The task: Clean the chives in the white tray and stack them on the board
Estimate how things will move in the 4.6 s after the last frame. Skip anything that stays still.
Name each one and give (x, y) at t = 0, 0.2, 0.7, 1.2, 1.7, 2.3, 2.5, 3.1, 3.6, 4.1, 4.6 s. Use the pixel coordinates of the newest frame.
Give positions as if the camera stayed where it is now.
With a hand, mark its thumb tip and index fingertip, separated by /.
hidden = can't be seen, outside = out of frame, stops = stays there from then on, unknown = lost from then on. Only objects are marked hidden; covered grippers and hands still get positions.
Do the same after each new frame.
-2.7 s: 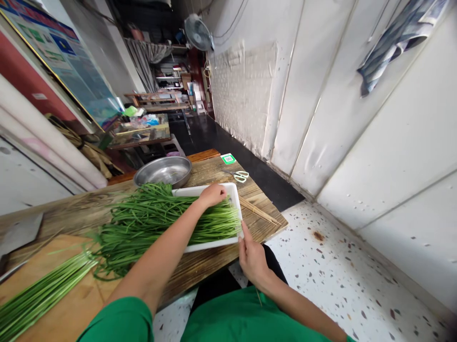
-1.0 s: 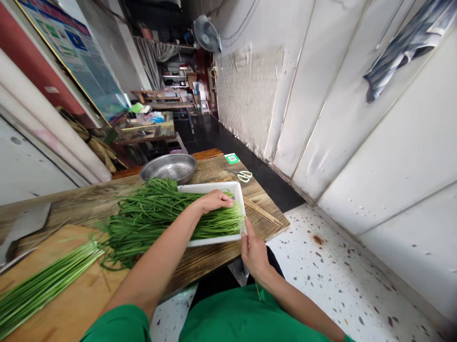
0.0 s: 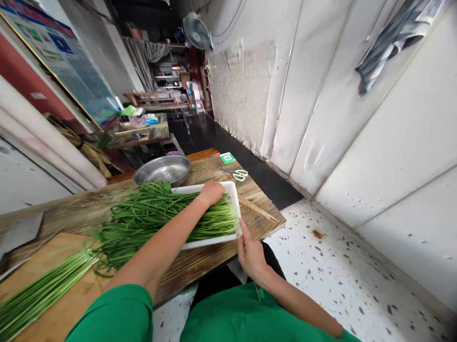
bunch of green chives: (199, 227) (199, 227) (194, 227) (194, 226) (194, 226) (191, 219) (184, 219) (183, 219) (182, 218) (183, 220) (173, 217)
bamboo skewer: (247, 249) (247, 248) (247, 248) (247, 248) (246, 248) (242, 228) (236, 217) (233, 211) (230, 210) (231, 212) (225, 207)
left hand: (222, 193)/(221, 196) (223, 195)/(223, 196) (227, 200)/(230, 199) (228, 203)/(229, 203) (227, 204)/(228, 203) (219, 201)/(221, 202) (213, 197)/(216, 199) (214, 202)/(218, 202) (213, 204)/(218, 203) (217, 208)/(223, 204) (199, 192)/(205, 190)
right hand: (240, 237)/(242, 220) (240, 236)/(242, 219) (240, 235)/(242, 218) (240, 235)/(241, 218) (240, 236)/(242, 219) (237, 224)/(239, 207) (234, 216)/(231, 214) (234, 214)/(229, 216) (231, 215)/(226, 218) (231, 216)/(226, 219) (229, 211)/(222, 211)

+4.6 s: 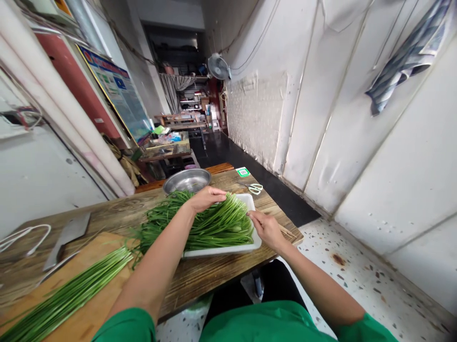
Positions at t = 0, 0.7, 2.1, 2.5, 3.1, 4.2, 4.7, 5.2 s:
bunch of green chives: (204, 219) (204, 221) (212, 209) (218, 209) (208, 213) (196, 209) (190, 207) (169, 144)
bamboo skewer: (248, 214) (249, 212) (240, 194) (240, 190) (233, 199) (224, 186) (225, 187) (180, 66)
left hand: (226, 199)/(230, 198) (228, 201)/(234, 191) (242, 203)/(235, 192) (239, 214)/(238, 216) (243, 209)/(243, 207) (200, 181)/(208, 175) (188, 176)/(195, 171) (137, 81)/(155, 84)
right hand: (252, 217)/(245, 218) (252, 216)/(244, 217) (220, 175)/(221, 178) (223, 174)/(225, 179) (212, 186)/(212, 188) (229, 181)/(222, 192) (200, 231)/(199, 217) (199, 231)/(202, 216)

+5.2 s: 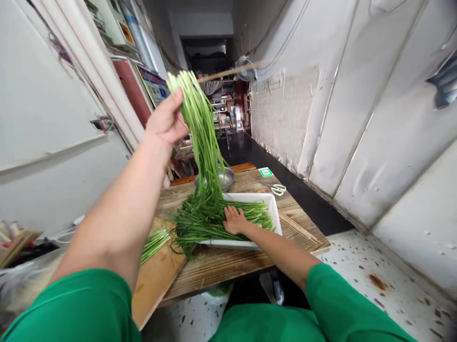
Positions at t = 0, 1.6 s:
bunch of green chives: (204, 143) (186, 215)
bamboo skewer: (218, 75) (198, 166)
left hand: (185, 91)/(197, 92) (181, 173)/(186, 165)
right hand: (223, 221)/(226, 208) (198, 168)/(199, 177)

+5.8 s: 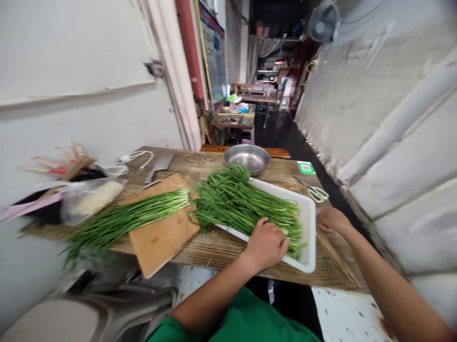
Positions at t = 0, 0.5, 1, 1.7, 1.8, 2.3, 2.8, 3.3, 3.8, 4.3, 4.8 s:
bamboo skewer: hidden (321, 180) (323, 257) (313, 254) (313, 252) (313, 252) (311, 251) (311, 250) (309, 250) (311, 247) (308, 245)
left hand: (288, 242)/(283, 244) (291, 236)/(292, 238) (287, 207)/(286, 204) (302, 215)/(301, 214) (301, 214)/(300, 215) (302, 216)/(300, 217) (302, 216)/(299, 218) (302, 217)/(299, 218) (302, 217)/(300, 219) (297, 212)/(296, 214) (302, 213)/(299, 214)

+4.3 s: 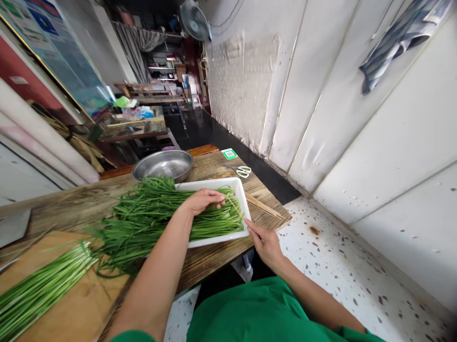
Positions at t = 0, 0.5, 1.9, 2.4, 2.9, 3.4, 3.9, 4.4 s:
left hand: (225, 198)/(227, 200) (228, 197)/(228, 199) (233, 203)/(234, 204) (231, 205)/(232, 205) stops

